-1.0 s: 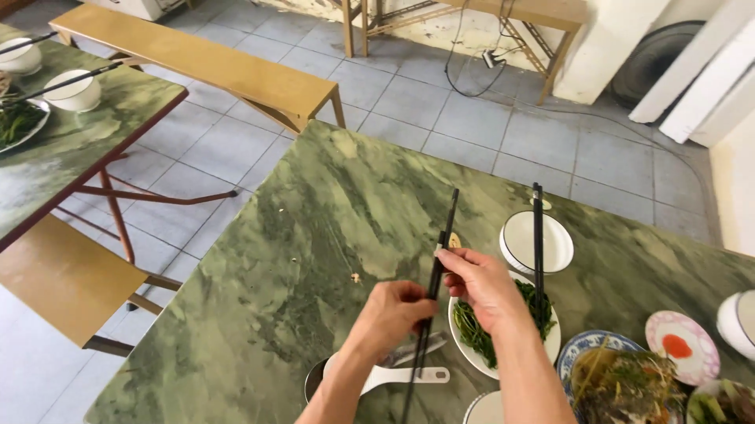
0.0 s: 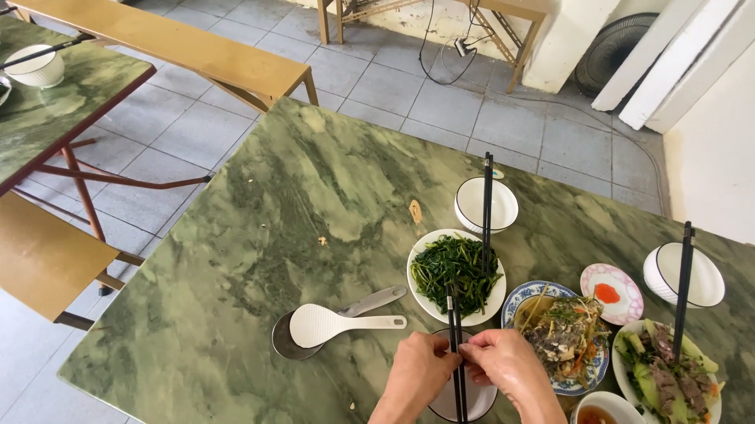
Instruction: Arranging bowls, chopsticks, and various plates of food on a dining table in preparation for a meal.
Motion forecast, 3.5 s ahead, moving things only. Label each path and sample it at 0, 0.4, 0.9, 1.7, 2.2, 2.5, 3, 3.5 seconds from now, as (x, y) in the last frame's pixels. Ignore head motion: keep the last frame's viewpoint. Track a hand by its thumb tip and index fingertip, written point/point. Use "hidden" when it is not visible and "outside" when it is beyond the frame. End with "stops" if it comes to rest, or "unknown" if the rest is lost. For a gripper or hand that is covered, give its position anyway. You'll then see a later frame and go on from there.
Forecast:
white plastic rice paddle: (337, 324) (337, 324) (321, 318) (386, 294) hidden hidden hidden hidden
grey serving spoon: (344, 313) (344, 313) (302, 333) (375, 315) (382, 325) (387, 320) (384, 315) (381, 320)
left hand: (454, 357)/(439, 370) (372, 344)/(381, 362) (332, 344)/(333, 356) (379, 320)/(382, 296) (382, 330)/(393, 311) (383, 324)/(397, 308) (384, 317)/(386, 294) (391, 333)/(389, 318)
right hand: (461, 345)/(461, 354) (391, 314)/(385, 292) (363, 345)/(348, 324) (367, 330)/(362, 322) (370, 340)/(369, 340) (381, 346)/(381, 346) (391, 345)/(391, 344) (396, 347)/(386, 329)

